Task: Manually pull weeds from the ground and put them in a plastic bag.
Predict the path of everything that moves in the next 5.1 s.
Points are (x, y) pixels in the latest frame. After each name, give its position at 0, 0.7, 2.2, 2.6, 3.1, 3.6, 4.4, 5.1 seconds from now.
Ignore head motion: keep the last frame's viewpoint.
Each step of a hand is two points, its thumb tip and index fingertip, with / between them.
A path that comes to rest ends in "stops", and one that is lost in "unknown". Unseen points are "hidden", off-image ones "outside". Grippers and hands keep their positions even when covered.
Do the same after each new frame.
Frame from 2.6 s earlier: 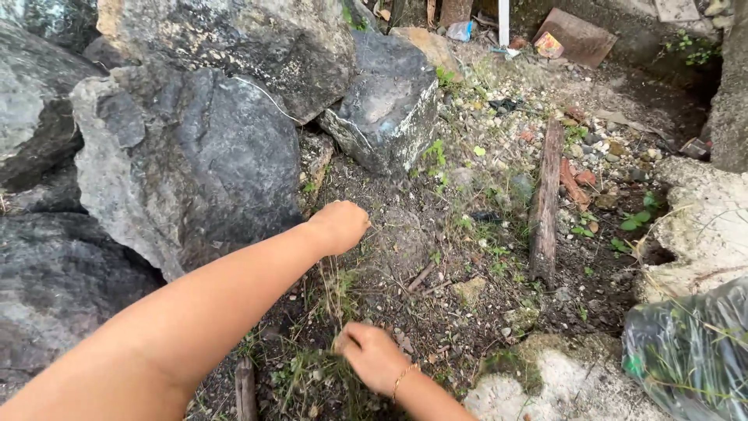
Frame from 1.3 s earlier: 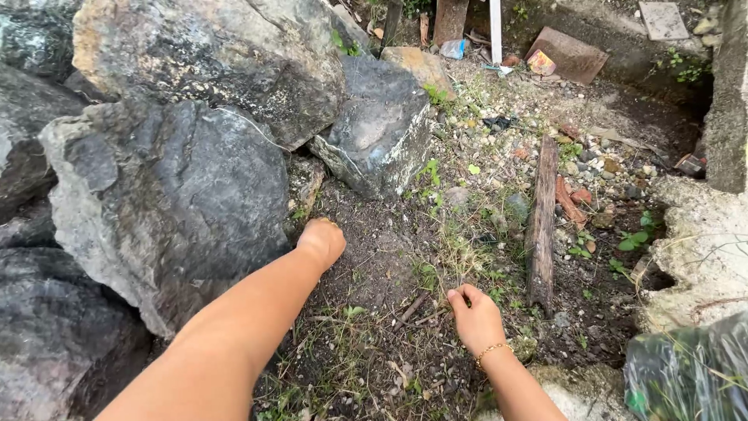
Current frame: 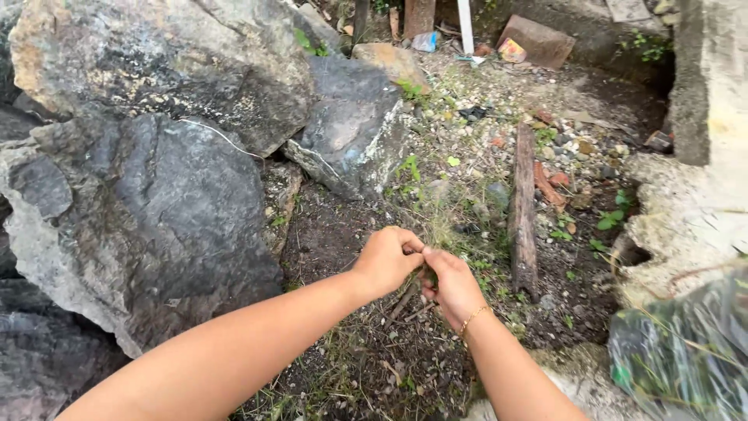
wispy grass tuft: (437, 234) outside hidden hidden hidden hidden hidden hidden
left hand: (423, 257)/(419, 253) (599, 260)/(600, 235) (472, 216)/(470, 214) (398, 264)/(397, 256) (364, 302)/(364, 295) (384, 296)/(379, 304) (353, 255)/(336, 259) (385, 283)/(362, 286)
right hand: (429, 250)/(422, 264) outside outside/(746, 207) (481, 271)/(470, 262) (466, 283)/(468, 282) (450, 302)/(451, 299) (409, 252)/(418, 253) (447, 387)/(443, 373)

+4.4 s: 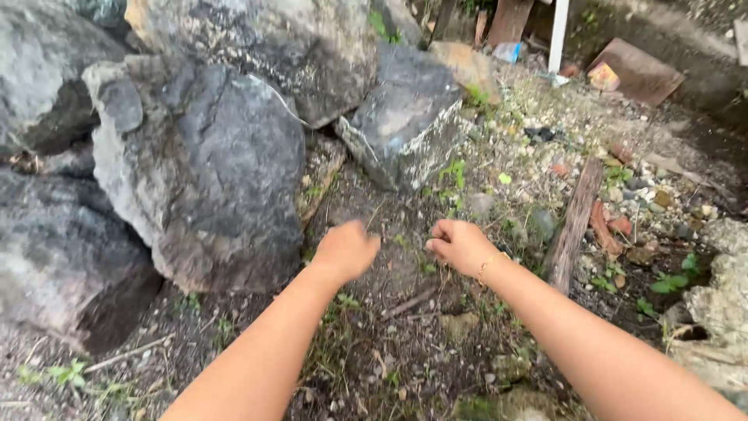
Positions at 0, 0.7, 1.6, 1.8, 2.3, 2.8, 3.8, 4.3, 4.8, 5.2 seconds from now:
left hand: (374, 238)/(358, 238) (397, 269)/(376, 267) (433, 324)/(422, 327) (427, 325)/(416, 328) (412, 323)/(403, 328) (427, 313)/(418, 319) (433, 325)/(426, 325) (411, 311)/(403, 312) (383, 274)/(379, 275) (391, 271)/(391, 254)
right hand: (428, 248)/(436, 251) (434, 385)/(435, 370) (496, 380)/(494, 377) (495, 326)/(499, 322) (498, 298)/(500, 296) (476, 305)/(480, 304) (478, 407)/(468, 396) (506, 270)/(510, 266) (448, 283)/(438, 267) (473, 274)/(471, 275)

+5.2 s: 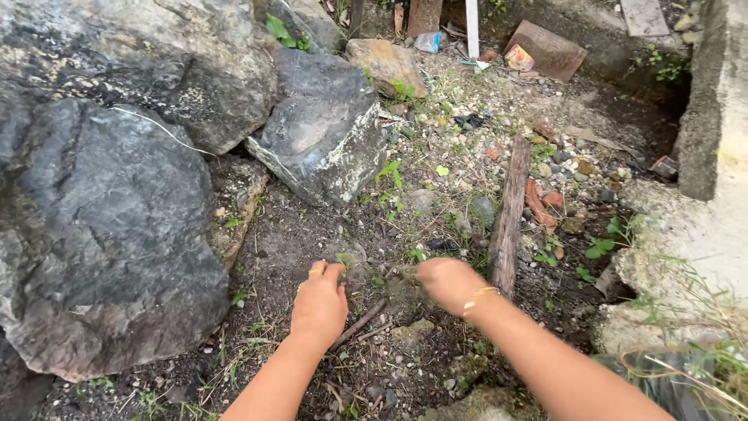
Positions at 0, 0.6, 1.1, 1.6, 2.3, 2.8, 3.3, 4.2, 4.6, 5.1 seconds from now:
thin weed sprig: (344, 258) (345, 269) (351, 273) (351, 276) (342, 279) (355, 271) (352, 268) (356, 265) (364, 273) (388, 270)
long stringy grass clump: hidden (446, 249) (446, 249) (438, 253) (433, 256) (474, 251) (452, 257) (438, 261) (460, 290) (482, 279)
left hand: (339, 289)/(338, 271) (342, 289)/(340, 287) (350, 295)/(348, 293) (351, 298)/(348, 297) (343, 300)/(341, 299) (360, 291)/(359, 289) (353, 289)/(351, 288) (358, 289)/(356, 289) (368, 297)/(365, 296) (391, 294)/(388, 293)
right hand: (428, 276)/(427, 276) (389, 268)/(412, 263) (423, 284)/(431, 285) (401, 286)/(415, 284) (408, 284)/(411, 281) (495, 262)/(500, 264) (449, 300)/(458, 286) (450, 278)/(450, 277) (462, 334)/(476, 330) (499, 320)/(500, 325)

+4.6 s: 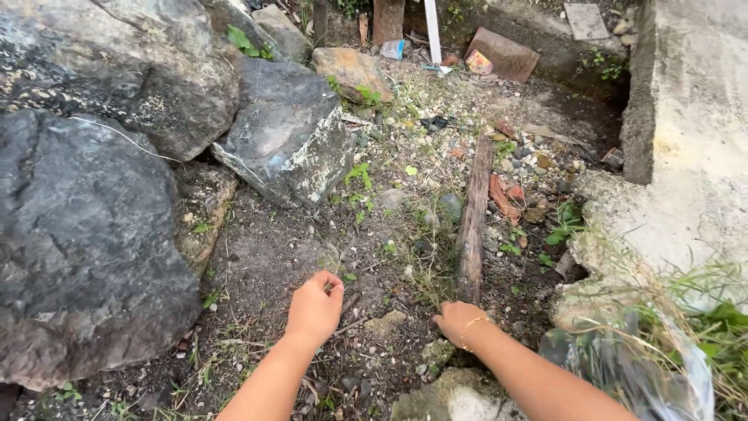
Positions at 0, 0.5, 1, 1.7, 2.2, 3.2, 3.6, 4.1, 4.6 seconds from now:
clear plastic bag: (643, 363) (643, 363) (643, 363) (643, 363) (643, 363) (663, 391) (644, 370) stops
thin weed sprig: (335, 264) (357, 261) hidden hidden hidden hidden hidden hidden hidden
long stringy grass clump: (432, 278) (451, 265) (441, 274) (634, 253) hidden hidden hidden hidden hidden
left hand: (339, 287)/(337, 287) (361, 282)/(359, 282) (431, 286)/(437, 269) (513, 289)/(504, 239) (654, 340)/(636, 320) (676, 358)/(650, 346) (478, 240)/(479, 226) (350, 222)/(358, 198) (348, 245)/(344, 212)
right hand: (436, 320)/(450, 316) (469, 303)/(471, 308) (444, 290)/(452, 295) (697, 220)/(681, 228) unknown

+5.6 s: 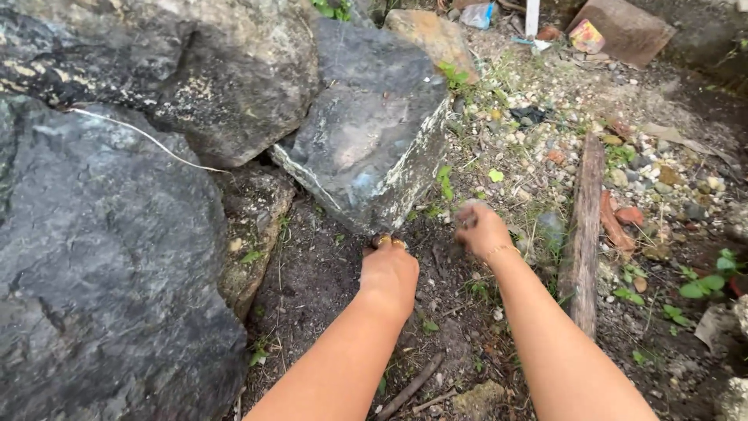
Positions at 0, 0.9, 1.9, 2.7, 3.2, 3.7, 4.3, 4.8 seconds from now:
weed with dangling roots: (450, 213) (444, 177) (655, 352) outside hidden hidden hidden hidden
small leafy green weed: (430, 326) (430, 326) (430, 326) (430, 326) (430, 326) (430, 326) (430, 326) (386, 350)
left hand: (396, 297)/(398, 268) (406, 295)/(405, 263) (418, 330)/(413, 289) outside (515, 368)/(512, 297) (343, 342)/(350, 299) (265, 334)/(272, 324) (279, 353)/(283, 340)
right hand: (452, 236)/(456, 222) (431, 204)/(436, 189) (576, 214)/(574, 204) outside outside unknown

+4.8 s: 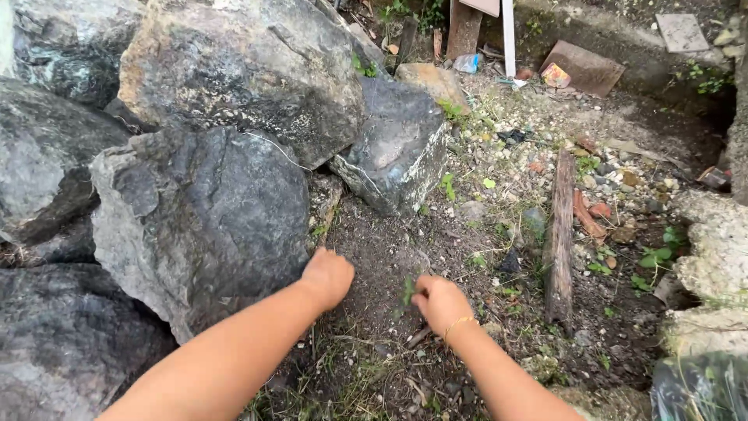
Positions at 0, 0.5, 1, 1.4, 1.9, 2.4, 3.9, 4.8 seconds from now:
small leafy green weed: (407, 292) (422, 275) (419, 275) (427, 284) (420, 261) (414, 253) (441, 254) (429, 204)
tiny green weed sprigs: (319, 232) (332, 218) hidden hidden hidden hidden hidden (418, 202)
left hand: (336, 289)/(336, 283) (333, 246)/(332, 242) (336, 264)/(341, 261) (332, 287)/(336, 287) (340, 252)/(344, 249) (340, 265)/(346, 264) (351, 204)/(351, 201) (417, 206)/(416, 208)
right hand: (413, 301)/(417, 297) (421, 288)/(431, 290) (417, 287)/(422, 287) (429, 297)/(437, 296) (416, 273)/(423, 267) (410, 265)/(415, 262) (427, 259)/(430, 262) (420, 215)/(419, 203)

